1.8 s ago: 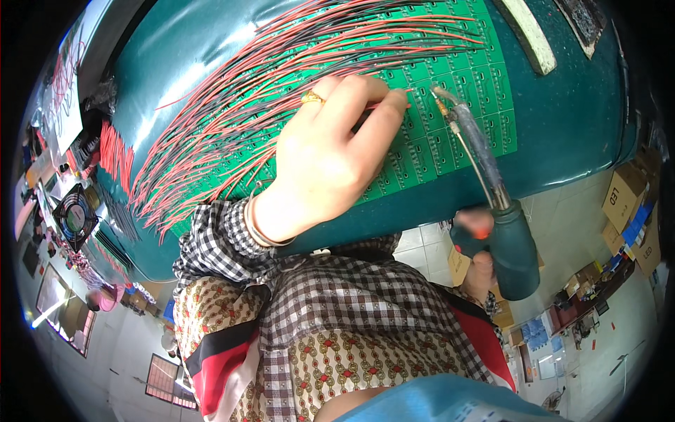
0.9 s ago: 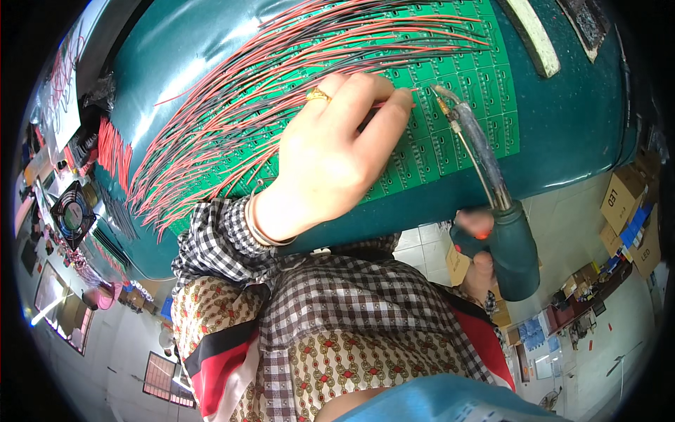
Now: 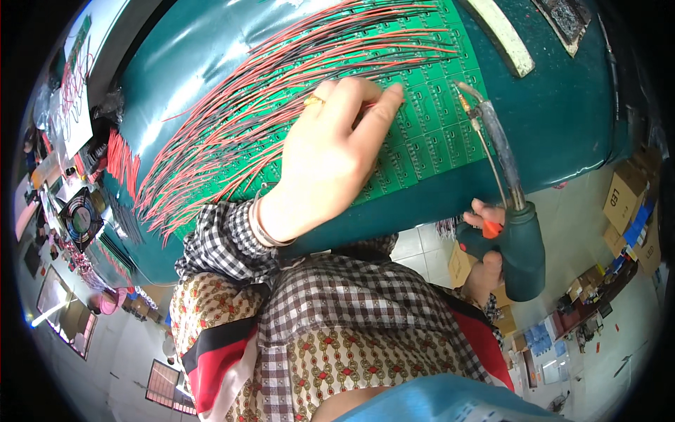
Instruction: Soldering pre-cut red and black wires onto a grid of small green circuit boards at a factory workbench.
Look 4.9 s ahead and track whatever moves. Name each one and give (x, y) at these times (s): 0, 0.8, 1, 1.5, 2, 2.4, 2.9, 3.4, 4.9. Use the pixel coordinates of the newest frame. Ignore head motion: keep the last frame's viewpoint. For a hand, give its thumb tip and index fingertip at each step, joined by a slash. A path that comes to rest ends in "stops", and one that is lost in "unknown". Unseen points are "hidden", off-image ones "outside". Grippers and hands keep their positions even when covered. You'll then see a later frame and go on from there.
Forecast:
green soldering gun: (521, 224) (501, 222) (497, 220) (496, 223) (507, 223) (521, 227) (506, 224) (501, 220) (508, 221)
small bunch of red wires: (268, 164) (269, 162) (269, 162) (268, 162) (267, 162) (275, 156) (278, 156) hidden (280, 154)
left hand: (369, 115)/(397, 91) (378, 129)/(397, 100) (379, 128)/(398, 101) (377, 129)/(395, 102) (375, 132)/(394, 101) (381, 112)/(412, 89) (389, 112)/(410, 97) unknown
right hand: (478, 256)/(487, 208) (453, 258)/(469, 216) (448, 255)/(466, 217) (455, 247)/(467, 218) (478, 261)/(470, 220) (480, 257)/(485, 207) (477, 254)/(471, 218) (455, 255)/(472, 213) (466, 259)/(476, 214)

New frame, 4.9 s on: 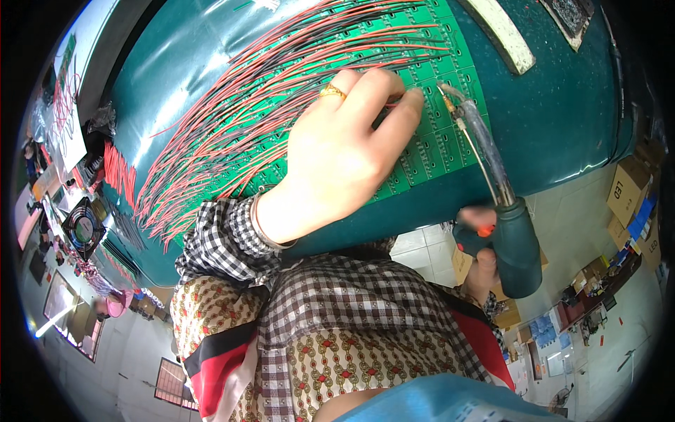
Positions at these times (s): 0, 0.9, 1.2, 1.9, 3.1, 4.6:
green soldering gun: (512, 218) (515, 223) (516, 223) (517, 227) (506, 217) (575, 209)
left hand: (381, 115)/(413, 97) (378, 116)/(412, 97) (379, 125)/(405, 92) (402, 105)/(421, 93) (397, 106)/(423, 90) (164, 156)/(155, 152)
right hand: (469, 258)/(478, 211) (475, 262)/(479, 212) (475, 260)/(482, 212) (484, 257)/(482, 207) (456, 253)/(476, 211) (554, 233)/(551, 191)

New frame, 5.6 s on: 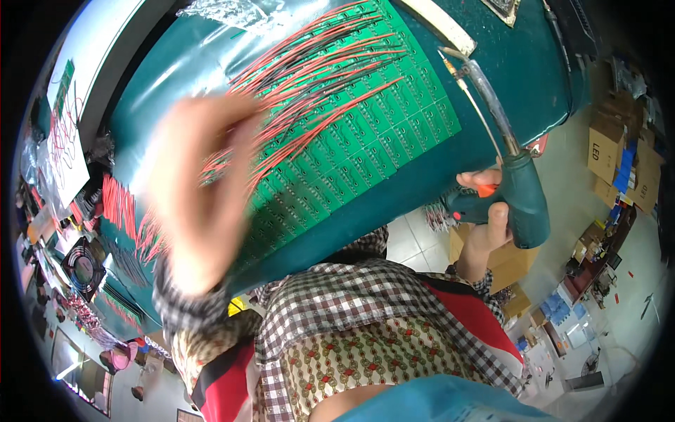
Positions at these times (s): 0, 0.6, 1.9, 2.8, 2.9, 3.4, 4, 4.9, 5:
green soldering gun: (519, 172) (495, 203) (482, 195) (492, 197) (495, 195) (518, 188) (555, 186) (573, 118) (573, 114)
green circuit board panel with wires: (325, 135) (325, 135) (325, 135) (325, 135) (325, 135) (286, 136) (287, 115) (310, 94) (310, 94)
single red wire: (224, 156) (380, 86) (380, 87) (380, 85) (383, 81) hidden hidden hidden hidden
small bunch of black wires: hidden hidden hidden hidden hidden hidden hidden (120, 227) (127, 212)
left hand: (228, 133)/(226, 112) (374, 93)/(371, 86) (376, 91)/(374, 86) (376, 89)/(373, 81) (371, 98)/(371, 78) (283, 91)/(282, 44) (278, 102)/(253, 42) (116, 231)/(105, 225) (124, 221)/(113, 216)
right hand: (500, 210)/(487, 168) (480, 232)/(457, 194) (452, 238)/(446, 203) (471, 229)/(453, 197) (472, 226)/(454, 194) (499, 223)/(494, 171) (536, 217)/(536, 163) (565, 159)/(553, 101) (565, 155)/(551, 96)

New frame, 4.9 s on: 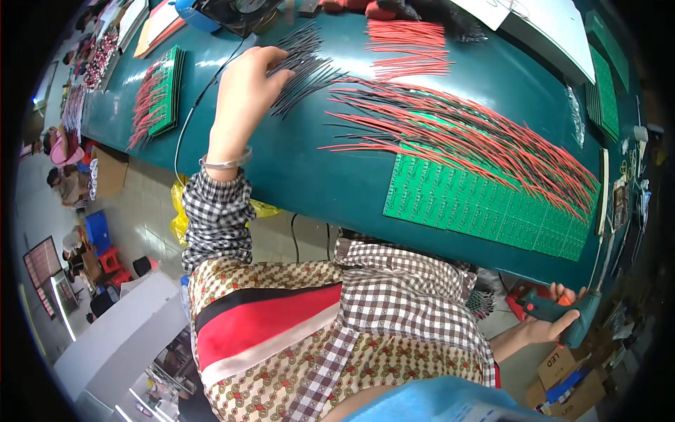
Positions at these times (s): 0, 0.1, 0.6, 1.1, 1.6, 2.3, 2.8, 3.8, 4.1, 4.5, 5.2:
green soldering gun: (589, 301) (591, 298) (591, 303) (580, 304) (567, 295) (513, 276) (501, 272) (495, 267) (493, 267) (492, 267) (588, 327)
small bunch of black wires: (299, 76) (314, 79) (321, 72) (352, 93) (369, 123) (392, 170) (398, 174) (405, 179) stops
left hand: (294, 73)/(291, 54) (301, 79)/(298, 62) (302, 77)/(306, 72) (343, 77)/(337, 75) (381, 188)/(416, 173) (400, 176)/(423, 171) (404, 178)/(428, 173) stops
right hand: (576, 316)/(582, 290) (578, 313)/(584, 287) (577, 317)/(584, 292) (564, 319)/(573, 292) (552, 316)/(556, 285) (491, 298)/(498, 260) (473, 303)/(479, 266) (466, 296)/(469, 270) (465, 295)/(468, 271) (466, 296)/(470, 271) (577, 341)/(585, 309)

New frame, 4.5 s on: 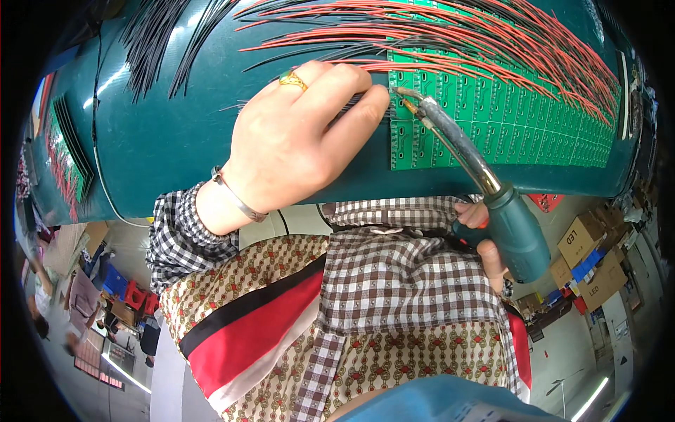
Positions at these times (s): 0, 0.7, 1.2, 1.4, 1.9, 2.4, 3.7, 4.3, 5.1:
green soldering gun: (503, 207) (614, 272) (623, 335) (599, 215) (518, 212) (509, 209) (528, 216) (522, 215) (510, 213)
small bunch of black wires: (343, 108) (341, 107) (333, 102) (315, 105) (334, 105) (341, 105) (325, 111) (354, 107) (360, 107)
left hand: (344, 117)/(379, 90) (343, 116)/(376, 93) (308, 101)/(334, 86) (332, 118)/(366, 97) (344, 99)/(379, 86) (349, 109)/(386, 92) (341, 115)/(385, 85) (360, 113)/(392, 85) (359, 115)/(398, 91)
right hand: (470, 253)/(473, 210) (602, 293)/(611, 243) (623, 365)/(638, 330) (592, 249)/(577, 187) (497, 254)/(487, 196) (474, 258)/(479, 210) (501, 257)/(495, 197) (503, 255)/(492, 194) (458, 267)/(494, 194)

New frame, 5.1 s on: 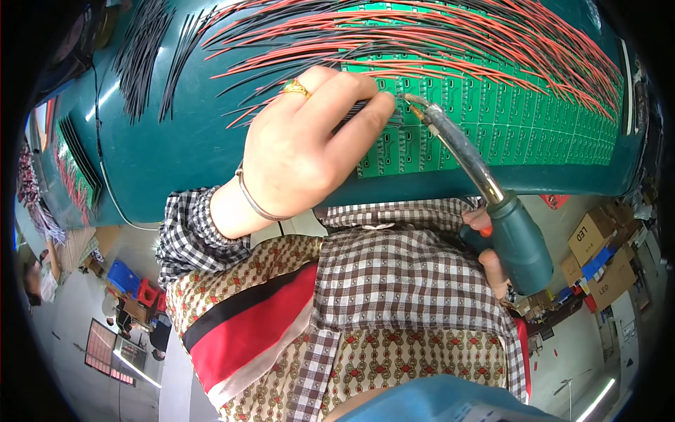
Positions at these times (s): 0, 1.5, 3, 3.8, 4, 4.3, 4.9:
left hand: (351, 121)/(386, 96) (349, 121)/(385, 96) (362, 116)/(395, 93) (360, 114)/(398, 94) (360, 114)/(399, 94) (364, 117)/(397, 95) (359, 114)/(397, 94)
right hand: (457, 268)/(491, 195) (470, 266)/(487, 209) (461, 266)/(495, 196) (466, 266)/(489, 207) (481, 265)/(480, 223) (486, 264)/(485, 219) (476, 274)/(481, 225)

